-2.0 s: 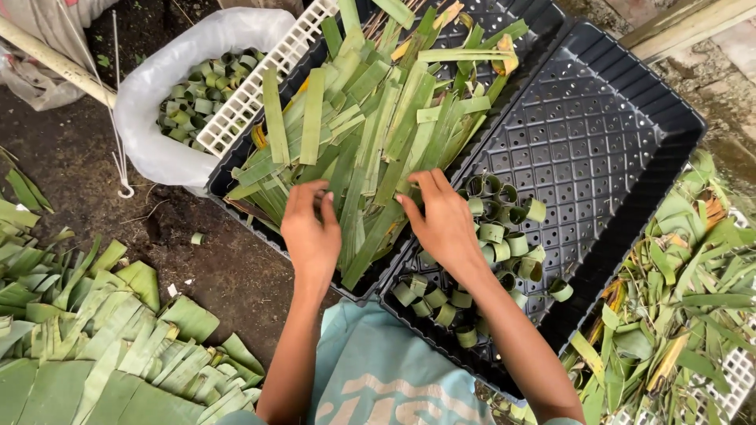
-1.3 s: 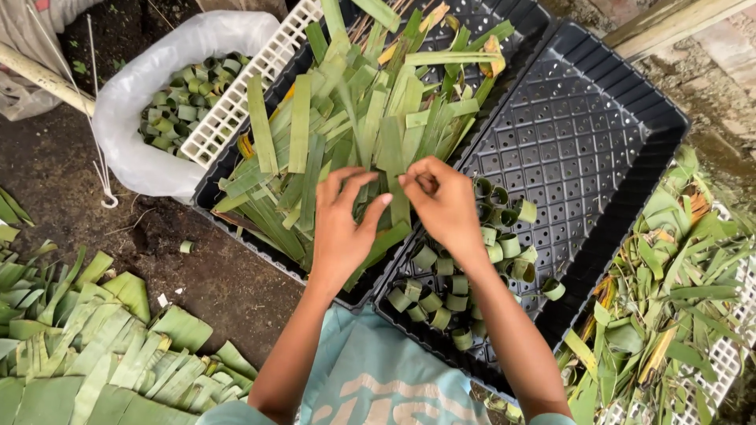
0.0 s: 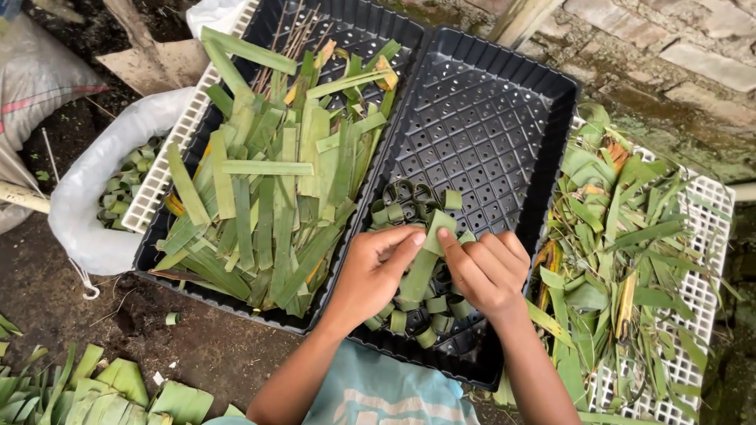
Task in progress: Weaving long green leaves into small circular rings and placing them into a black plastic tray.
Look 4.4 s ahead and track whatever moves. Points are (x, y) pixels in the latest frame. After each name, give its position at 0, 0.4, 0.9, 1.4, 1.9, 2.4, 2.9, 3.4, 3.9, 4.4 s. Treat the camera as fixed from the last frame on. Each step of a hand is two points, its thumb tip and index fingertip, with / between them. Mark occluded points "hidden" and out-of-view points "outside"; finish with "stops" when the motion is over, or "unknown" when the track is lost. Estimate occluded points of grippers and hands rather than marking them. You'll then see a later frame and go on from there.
green leaf strip for a ring: (426, 256) (435, 247) (412, 241) (414, 227) (410, 223) (412, 229) (400, 224) (409, 226) (411, 231) (414, 232)
left hand: (415, 240)/(431, 238) (419, 240)/(433, 240) (398, 237)/(412, 219) (395, 233)/(412, 207) (400, 233)/(403, 224) (409, 239)/(407, 227) (391, 225)/(395, 218) (405, 231)/(409, 224) (407, 237)/(410, 235) (399, 241)/(415, 240)
right hand: (444, 225)/(442, 239) (468, 232)/(455, 206) (404, 263)/(405, 233) (420, 236)/(419, 236) (424, 226)/(408, 237) (419, 231)/(416, 255) (437, 242)/(442, 234) (427, 245)/(417, 252) (425, 249)/(420, 271) (422, 250)/(420, 274)

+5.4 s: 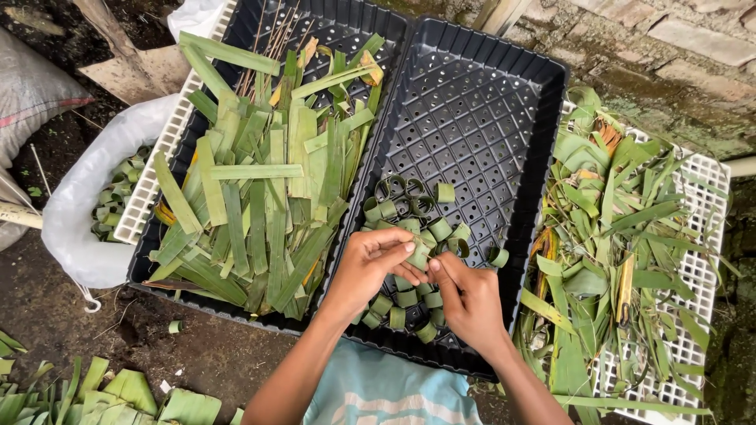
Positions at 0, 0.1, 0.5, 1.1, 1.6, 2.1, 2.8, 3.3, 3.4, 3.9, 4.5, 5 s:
green leaf strip for a ring: (422, 249) (419, 249) (414, 240) (422, 240) (421, 245) (417, 243) (421, 239) (410, 230) (404, 232) (396, 235) hidden hidden
left hand: (410, 249)/(420, 250) (409, 246)/(419, 247) (403, 234)/(416, 236) (413, 244)/(420, 239) (416, 246)/(426, 252) (410, 247)/(420, 248) (406, 239)/(417, 245) (410, 238)/(414, 230) (406, 240)/(404, 237) (392, 242)/(396, 224) (263, 243)/(255, 223) (258, 248)/(244, 226)
right hand: (439, 259)/(429, 284) (436, 260)/(428, 283) (430, 243)/(420, 255) (436, 249)/(430, 262) (432, 245)/(430, 262) (433, 251)/(419, 262) (428, 251)/(431, 273) (480, 235)/(474, 243) (489, 222)/(490, 229) (493, 219)/(494, 224) (351, 227)/(349, 224) (292, 227)/(277, 200)

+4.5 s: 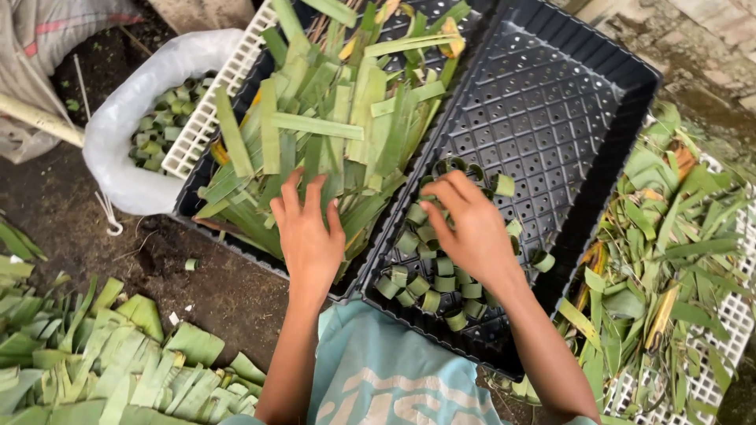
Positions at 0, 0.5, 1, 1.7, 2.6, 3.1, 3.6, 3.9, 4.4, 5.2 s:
pale green flat leaf strip: (318, 126) (318, 126) (318, 126) (325, 120) (370, 162) (343, 127) (343, 127) (343, 127) (343, 127) (344, 140)
left hand: (330, 200)/(326, 178) (316, 204)/(306, 179) (340, 194)/(347, 174) (339, 196)/(340, 174) (372, 185)/(379, 186) (312, 173)/(307, 151) (338, 181)/(344, 152) (337, 180)/(343, 152) (334, 172)/(337, 152) (361, 175)/(357, 174)
right hand: (425, 202)/(422, 199) (353, 191)/(343, 160) (363, 171)/(364, 136) (362, 150)/(371, 154) (419, 190)/(415, 172) (366, 166)/(369, 149) (357, 141)/(362, 137) (360, 149)/(363, 134) (364, 137)/(369, 146) (376, 173)/(369, 160)

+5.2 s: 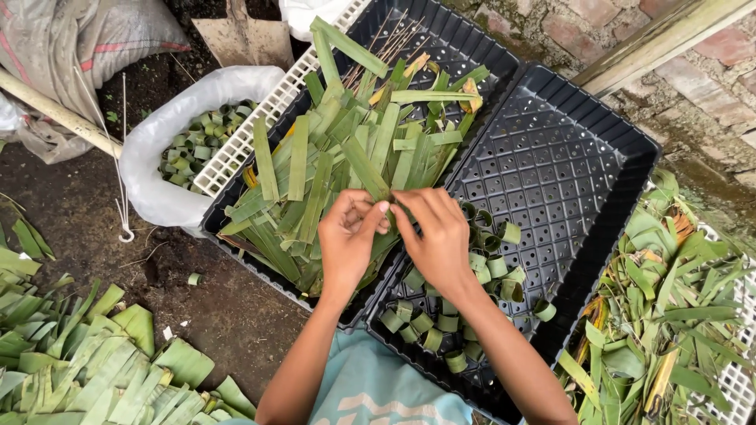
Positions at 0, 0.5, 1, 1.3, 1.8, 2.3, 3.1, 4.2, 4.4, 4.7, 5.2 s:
pale green flat leaf strip: (367, 171) (353, 180) (355, 171) (309, 189) stops
green leaf strip for a ring: hidden hidden (382, 183) (398, 183) (479, 270) (484, 287) (456, 257) (475, 263) (464, 263) (436, 246) (459, 253)
left hand: (381, 205)/(377, 203) (374, 209)/(367, 220) (363, 215)/(362, 221) (410, 219)/(409, 203) (463, 271)/(472, 266) (476, 285)/(486, 277) (438, 243)/(450, 231) (469, 277)/(479, 271) (455, 273)/(464, 265) (429, 257)/(434, 247) (456, 257)/(461, 250)
right hand: (396, 203)/(391, 191) (376, 225)/(371, 212) (399, 208)/(390, 198) (417, 225)/(406, 195) (509, 234)/(503, 228) (511, 271)/(497, 269) (445, 287)/(456, 248) (469, 275)/(471, 281) (478, 265)/(469, 268) (547, 261)/(546, 259) (528, 270)/(531, 271)

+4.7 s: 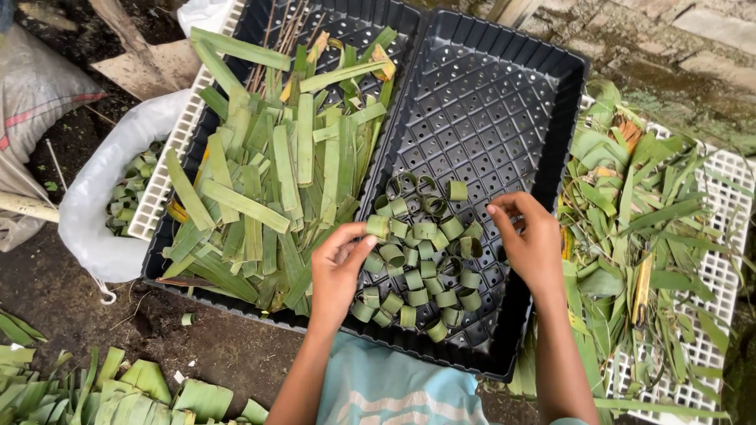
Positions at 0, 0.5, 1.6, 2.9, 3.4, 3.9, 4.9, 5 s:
green leaf strip for a ring: (377, 227) (403, 226) (470, 221) (445, 233) (444, 234) (436, 236) (429, 234) (428, 236)
left hand: (374, 240)/(376, 228) (401, 231)/(405, 223) (463, 230)/(471, 223) (432, 232)/(442, 229) (430, 232)/(441, 228) (426, 242)/(433, 237) (421, 248)/(423, 244) (421, 249)/(422, 248)
right hand: (494, 206)/(494, 205) (486, 217)/(489, 218) (488, 237)/(476, 244) (465, 233)/(455, 245) (458, 231)/(449, 249) (453, 239)/(443, 252) (442, 244)/(436, 258) (436, 247)/(435, 263)

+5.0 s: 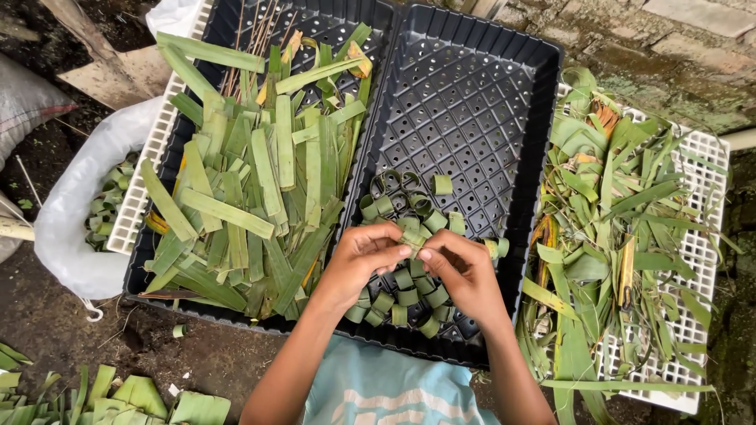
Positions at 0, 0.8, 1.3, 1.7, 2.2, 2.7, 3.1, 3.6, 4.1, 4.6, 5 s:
thin brown stick: hidden hidden hidden hidden hidden hidden hidden (251, 29) (219, 56) (235, 29) (256, 6)
left hand: (408, 251)/(408, 250) (409, 234)/(418, 230) (412, 244)/(418, 240) (407, 240)/(415, 235) (322, 214)/(328, 210) (234, 98)/(241, 82) (243, 88)/(234, 76) (244, 87)/(245, 89) (216, 50)/(220, 53) (239, 96)/(235, 85) (232, 69)/(233, 71)
right hand: (422, 249)/(421, 265) (433, 240)/(429, 243) (432, 243)/(425, 252) (435, 242)/(429, 246) (387, 222)/(388, 222) (259, 95)/(245, 84) (261, 84)/(252, 66) (260, 50)/(261, 64) (269, 86)/(241, 59) (321, 133)/(309, 126) (327, 119)/(313, 119)

